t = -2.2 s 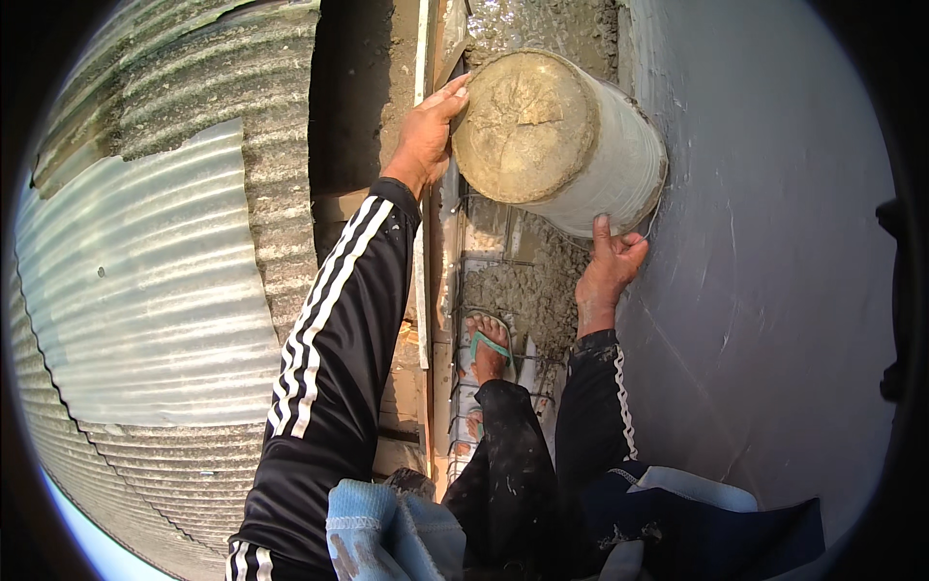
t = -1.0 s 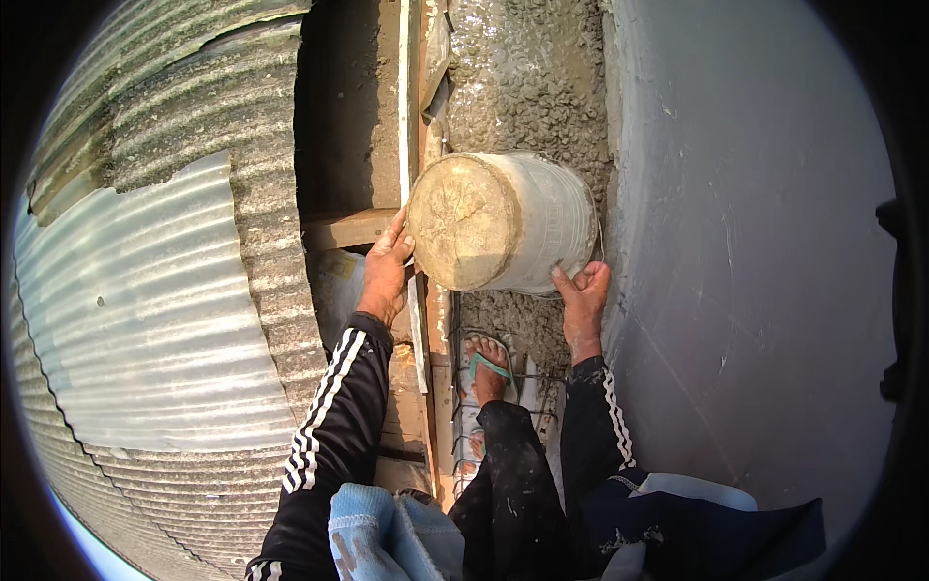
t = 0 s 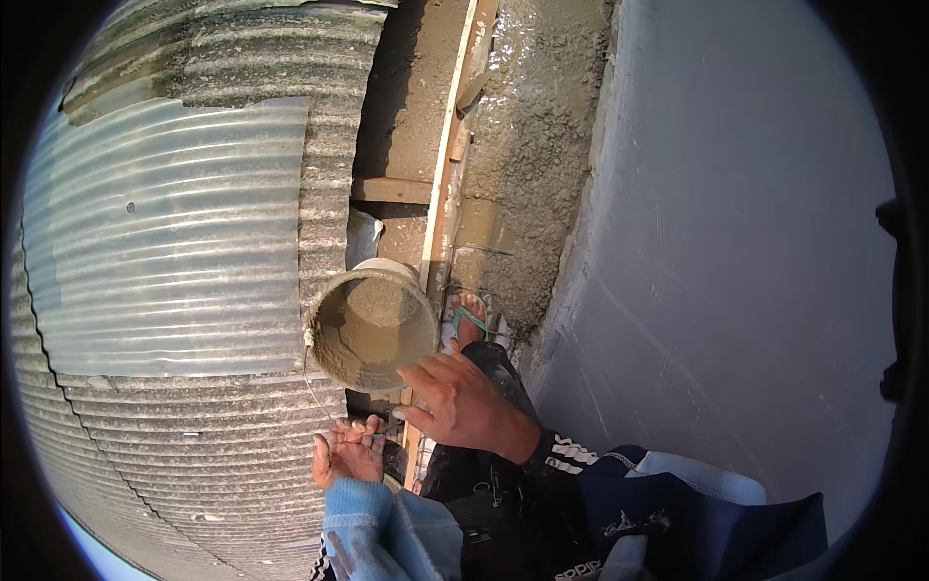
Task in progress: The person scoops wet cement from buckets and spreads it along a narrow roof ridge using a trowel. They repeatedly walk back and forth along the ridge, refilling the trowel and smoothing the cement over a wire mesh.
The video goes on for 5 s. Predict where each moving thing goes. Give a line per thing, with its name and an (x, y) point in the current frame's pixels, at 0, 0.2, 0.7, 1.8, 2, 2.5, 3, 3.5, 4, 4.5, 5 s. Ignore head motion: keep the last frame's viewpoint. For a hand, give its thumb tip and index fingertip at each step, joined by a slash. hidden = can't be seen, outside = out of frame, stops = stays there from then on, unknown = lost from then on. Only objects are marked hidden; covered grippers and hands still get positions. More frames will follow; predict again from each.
gray bucket with wire handle: (374, 325) (349, 397) (343, 542) outside outside (441, 562) outside outside outside outside outside
gray bucket with blue handle: hidden (374, 490) (374, 490) (374, 490) (374, 490) (375, 484) (377, 504) (376, 536) (349, 545) (343, 555) outside
left hand: (307, 436)/(340, 430) (291, 494)/(318, 490) outside/(345, 577) outside outside (451, 568)/(450, 562) outside outside outside outside outside
right hand: (408, 410)/(414, 380) (463, 372)/(474, 355) (555, 375)/(564, 378) (277, 449)/(282, 437) (345, 462)/(348, 454) (356, 439)/(361, 430) (341, 462)/(343, 459) (356, 492)/(357, 489) (337, 496)/(336, 496) (325, 514)/(322, 516) (335, 555)/(333, 557)

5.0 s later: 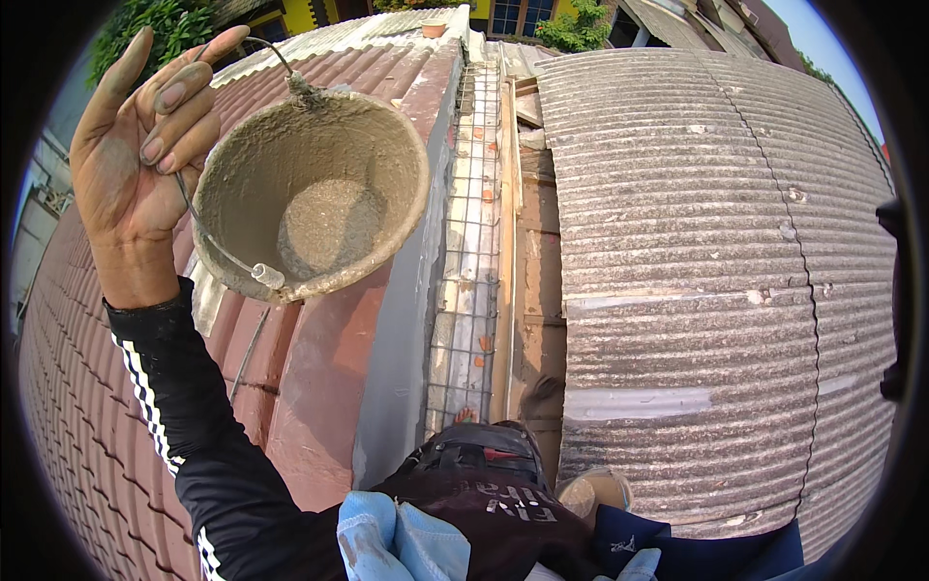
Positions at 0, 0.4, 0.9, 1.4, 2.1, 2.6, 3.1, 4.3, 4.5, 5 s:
gray bucket with wire handle: (311, 196) (337, 102) (378, 22) (409, 12) outside outside outside outside outside outside
gray bucket with blue handle: (595, 497) (604, 387) (609, 255) (591, 190) (572, 114) (578, 69) (549, 47) (535, 26) (537, 25) (537, 17)
left hand: (137, 65)/(219, 39) outside outside outside outside outside outside outside outside outside
right hand: (609, 510)/(611, 517) (629, 406)/(630, 412) (635, 275)/(637, 280) (610, 218)/(614, 221) (594, 139)/(598, 142) (603, 78)/(605, 80) (578, 51)/(580, 51) (557, 45)/(558, 45) (557, 43)/(559, 43) (556, 33)/(557, 34)

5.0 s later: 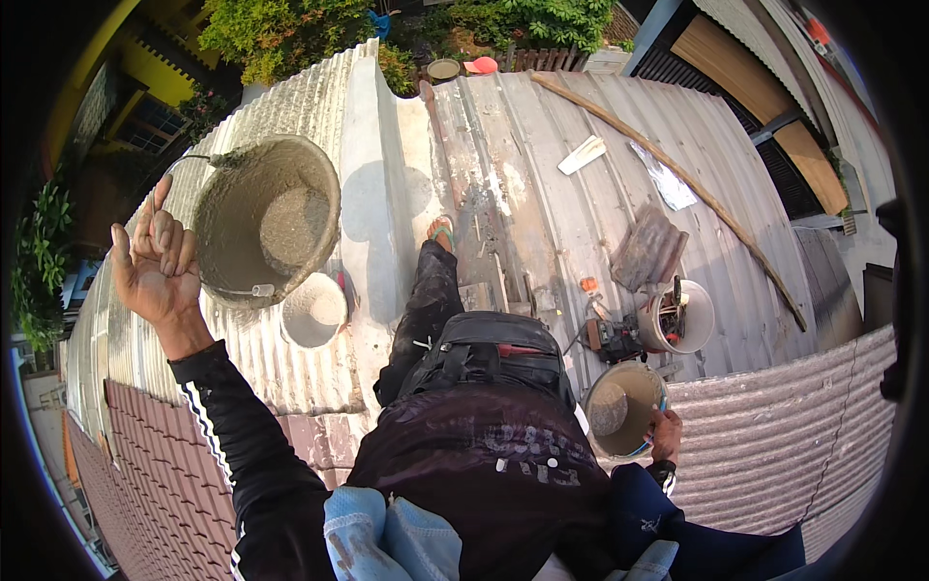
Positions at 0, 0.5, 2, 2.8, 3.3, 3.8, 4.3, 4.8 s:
gray bucket with wire handle: (266, 219) (363, 132) (536, 110) (547, 67) (520, 63) (517, 58) stops
gray bucket with blue handle: (626, 410) (586, 256) (529, 179) (552, 107) (534, 88) stops
left hand: (113, 228)/(166, 178) (366, 105)/(371, 107) (382, 108)/(358, 93) (374, 118)/(352, 99) (369, 91)/(340, 85) (367, 89)/(339, 84) (367, 94)/(343, 83) (373, 90)/(349, 77)
right hand: (655, 407)/(656, 415) (611, 253)/(613, 256) (588, 151)/(579, 161) (580, 84)/(575, 92) (540, 73)/(537, 78) (536, 66)/(538, 73) (540, 82)/(548, 83) (434, 57)/(440, 54)

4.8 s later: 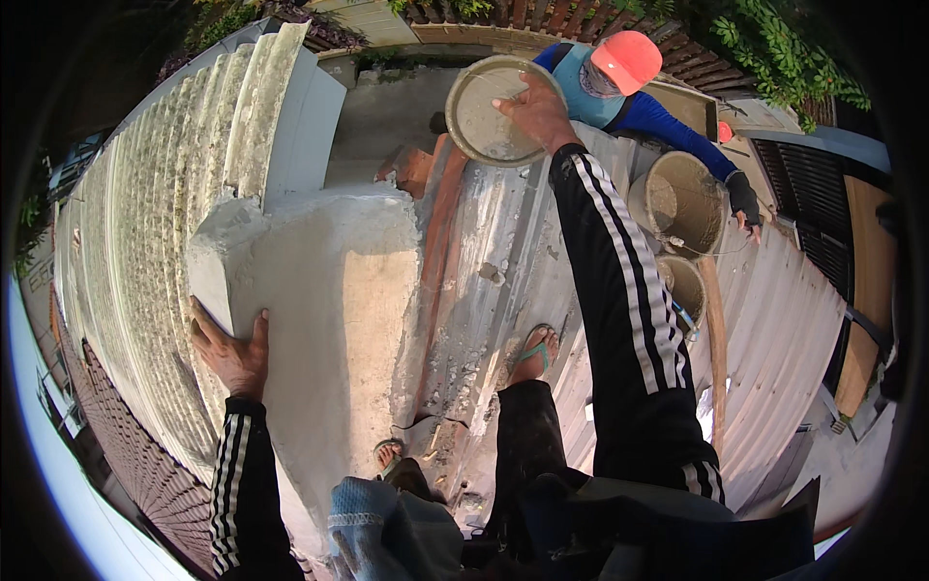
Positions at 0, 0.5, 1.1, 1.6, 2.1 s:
bucket full of wet cement: (502, 112) (508, 155) (363, 535) (201, 541) (208, 508)
left hand: (260, 315)/(191, 300) (270, 311)/(198, 296) (268, 364)/(212, 341) (284, 451)/(260, 432) (282, 456)/(258, 435)
right hand: (497, 107)/(521, 90) (508, 149)/(526, 162) outside/(325, 556) (166, 562)/(168, 550) (173, 500)/(178, 496)

